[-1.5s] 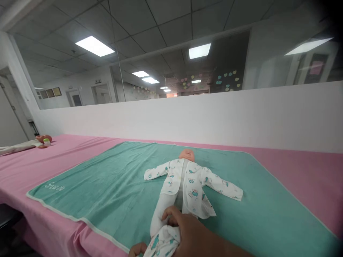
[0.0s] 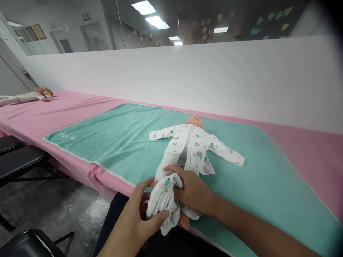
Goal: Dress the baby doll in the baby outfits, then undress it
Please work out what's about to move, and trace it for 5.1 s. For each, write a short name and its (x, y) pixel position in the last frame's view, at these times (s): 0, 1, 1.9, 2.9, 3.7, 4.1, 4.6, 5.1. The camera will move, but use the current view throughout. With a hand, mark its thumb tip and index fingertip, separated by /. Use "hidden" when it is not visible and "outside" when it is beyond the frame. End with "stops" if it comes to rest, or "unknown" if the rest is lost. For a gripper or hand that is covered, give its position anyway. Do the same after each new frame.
baby doll: (185, 148) (186, 146) (185, 143) (190, 143) (189, 144) (190, 143) (191, 140) (191, 138)
white printed baby pants: (166, 201) (174, 176) (176, 180) (174, 188) (187, 186) (192, 183) (190, 177) (185, 172)
white printed baby shirt: (190, 145) (190, 145) (186, 139) (192, 134) stops
left hand: (165, 212)/(156, 181) (159, 154)/(160, 151) (166, 130)/(165, 132) (182, 148)/(185, 149) (183, 160)/(181, 158) (180, 143)/(180, 134) (178, 135)/(182, 135) (183, 132)/(182, 127)
right hand: (170, 188)/(164, 172) (184, 162)/(177, 164) (210, 142)/(209, 141) (196, 198)/(190, 192) (200, 154)/(204, 140) (206, 150)/(202, 142) (204, 142)/(204, 138) (204, 139)/(198, 134)

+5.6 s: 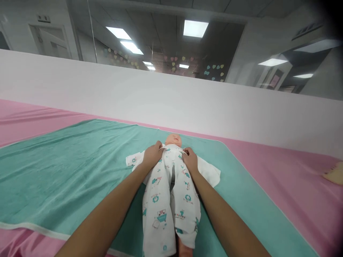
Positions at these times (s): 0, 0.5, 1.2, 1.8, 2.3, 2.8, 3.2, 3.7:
white printed baby pants: (171, 194) (172, 200) (177, 204) (173, 198) (171, 205) (170, 205) (170, 206) (171, 201)
left hand: (165, 149)/(162, 150) (159, 164)/(160, 164) (164, 175)/(166, 169) (164, 166)/(163, 167) (162, 164)/(160, 158) (157, 162)/(158, 160) (163, 160)/(157, 162) (161, 150)/(157, 153)
right hand: (186, 155)/(183, 154) (188, 164)/(187, 168) (188, 172)/(183, 164) (187, 174)/(182, 166) (185, 174)/(182, 166) (190, 170)/(189, 171) (190, 165)/(187, 160) (190, 157)/(189, 160)

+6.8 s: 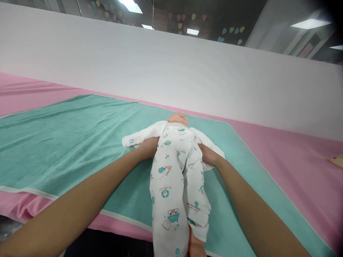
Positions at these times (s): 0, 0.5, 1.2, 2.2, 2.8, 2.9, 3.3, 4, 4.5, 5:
white printed baby pants: (179, 182) (178, 180) (176, 177) (176, 173) (176, 183) stops
white printed baby shirt: (177, 135) (177, 135) (177, 135) (177, 135) (175, 139) (175, 138) (175, 140) (174, 140) (173, 140) (178, 143)
left hand: (165, 149)/(165, 148) (161, 143)/(162, 143) (156, 126)/(155, 132) (160, 128)/(161, 127) (150, 127)/(149, 131) (149, 124)/(150, 129) (164, 131)/(170, 130) (172, 144)/(166, 141) (170, 134)/(167, 138) (163, 146)/(170, 147)
right hand: (192, 155)/(187, 155) (193, 148)/(189, 148) (195, 133)/(193, 140) (183, 125)/(185, 128) (210, 143)/(215, 149) (210, 139)/(215, 147) (207, 135)/(201, 139) (183, 169)/(182, 140) (197, 157)/(189, 152) (205, 156)/(198, 164)

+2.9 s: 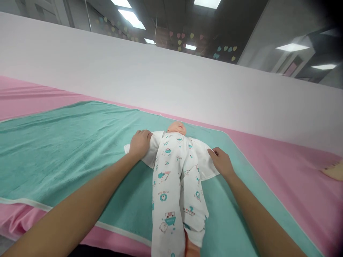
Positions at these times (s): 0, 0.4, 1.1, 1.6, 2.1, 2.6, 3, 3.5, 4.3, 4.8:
baby doll: (176, 150) (176, 150) (176, 150) (176, 150) (176, 150) (176, 150) (183, 151) (182, 153) stops
white printed baby pants: (178, 189) (178, 189) (178, 189) (178, 189) (178, 189) (178, 189) (191, 196) (185, 195) (176, 187) (177, 193)
white printed baby shirt: (176, 148) (176, 150) (175, 150) (175, 151) (179, 153) (185, 150) (185, 150) (185, 150) (185, 150) (182, 151)
left hand: (151, 133)/(151, 138) (166, 141)/(172, 140) (173, 154)/(167, 151) (172, 144)/(169, 148) (165, 156)/(172, 157) (158, 176)/(160, 169) (169, 166)/(175, 163) (167, 168)/(168, 170) (166, 166)/(169, 160) unknown
right hand: (209, 149)/(214, 157) (207, 146)/(201, 150) (184, 179)/(183, 150) (197, 167)/(190, 162) (205, 167)/(199, 174) (197, 193)/(194, 178) (202, 174)/(198, 171) (207, 179)/(203, 183) (169, 252)/(160, 252) (171, 247)/(167, 246)

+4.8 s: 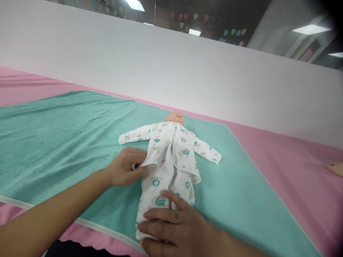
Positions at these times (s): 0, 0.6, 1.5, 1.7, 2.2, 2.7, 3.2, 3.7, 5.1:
white printed baby pants: (166, 189) (162, 203) stops
white printed baby shirt: (173, 144) (168, 144) (165, 143) (166, 144) (165, 146) (166, 147) (165, 147) (166, 148) (168, 150)
right hand: (152, 251)/(148, 249) (184, 169)/(179, 165) (170, 153)/(179, 160) (173, 149)/(179, 157) (170, 147)/(174, 157) (169, 145)/(171, 157) (168, 147)/(171, 157) (167, 157)/(169, 156) (172, 136)/(179, 144)

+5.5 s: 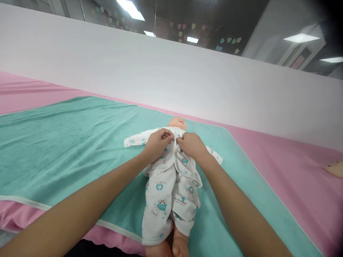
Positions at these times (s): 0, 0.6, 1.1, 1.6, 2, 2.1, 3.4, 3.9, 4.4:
left hand: (173, 136)/(173, 138) (174, 138)/(175, 139) (172, 138)/(174, 139) (172, 139)/(174, 140) (173, 135)/(174, 136) (174, 134)/(175, 136) (181, 137)/(177, 137) (175, 139)/(177, 136) (178, 137)/(177, 135)

